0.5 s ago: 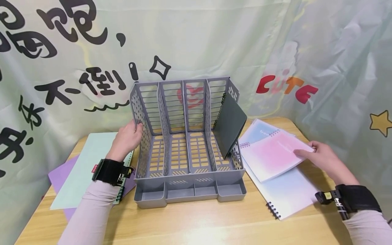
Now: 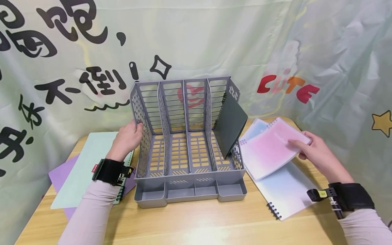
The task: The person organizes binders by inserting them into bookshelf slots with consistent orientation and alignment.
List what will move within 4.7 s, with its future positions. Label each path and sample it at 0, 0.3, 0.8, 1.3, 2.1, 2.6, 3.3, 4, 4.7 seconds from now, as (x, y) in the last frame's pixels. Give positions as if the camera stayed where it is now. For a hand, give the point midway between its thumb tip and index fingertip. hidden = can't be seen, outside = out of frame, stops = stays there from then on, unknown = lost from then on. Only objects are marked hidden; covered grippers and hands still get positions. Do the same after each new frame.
small pink spiral notebook: (273, 148) (273, 145) (272, 144) (272, 144) (280, 140) (287, 137) (298, 137) (308, 139) (294, 137)
left hand: (143, 124) (144, 124) (145, 125) (144, 123) (144, 124) (145, 129) (146, 134) stops
right hand: (296, 142) (286, 142) (287, 138) (287, 139) (297, 135) (303, 133) (314, 135) (328, 139) (310, 140)

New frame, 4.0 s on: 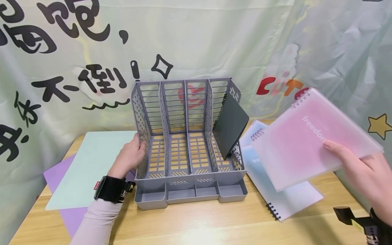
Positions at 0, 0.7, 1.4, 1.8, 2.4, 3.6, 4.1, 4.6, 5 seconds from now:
small pink spiral notebook: (309, 140) (295, 138) (269, 138) (260, 138) (252, 133) (234, 127) (226, 127) (222, 127) (221, 126)
right hand: (328, 140) (311, 141) (284, 140) (274, 142) (266, 135) (248, 130) (241, 135) (235, 132) (234, 130)

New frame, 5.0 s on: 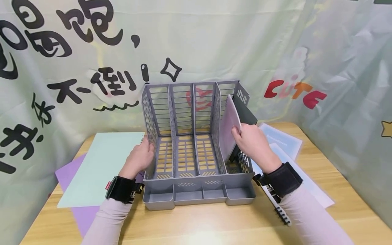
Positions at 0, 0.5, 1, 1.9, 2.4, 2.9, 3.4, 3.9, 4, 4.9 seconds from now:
right hand: (242, 133) (241, 132) (241, 134) (243, 138) (248, 138) (250, 140) (250, 142) (256, 145) (257, 145) (276, 149)

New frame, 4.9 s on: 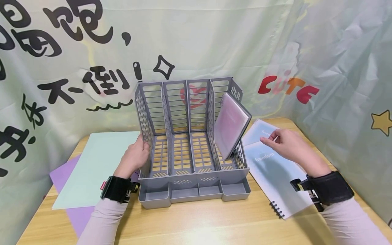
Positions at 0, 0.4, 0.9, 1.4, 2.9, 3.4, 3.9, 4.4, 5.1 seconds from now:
right hand: (270, 144) (277, 147) (286, 152) (296, 159) (298, 167) (298, 168) stops

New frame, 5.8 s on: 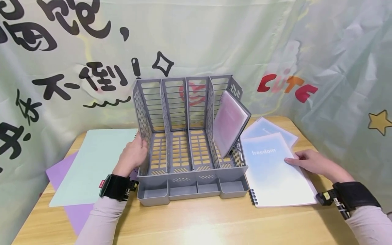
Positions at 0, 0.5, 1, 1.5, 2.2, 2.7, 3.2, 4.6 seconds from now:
large blue freedom binder with black rings: (276, 168) (278, 162) (283, 161) (285, 164) (285, 166) (286, 163) (286, 160) (298, 154)
right hand: (297, 163) (304, 156) (301, 154) (300, 153) (298, 155) (303, 152) (307, 152) (322, 148)

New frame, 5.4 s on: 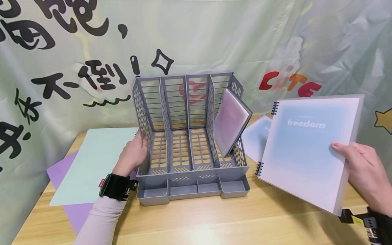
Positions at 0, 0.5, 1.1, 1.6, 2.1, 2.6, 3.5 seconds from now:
large blue freedom binder with black rings: (309, 151) (316, 150) (322, 150) (325, 148) (321, 148) (312, 143) (287, 129)
right hand: (336, 147) (345, 145) (353, 146) (359, 143) (354, 143) (336, 142) (312, 132)

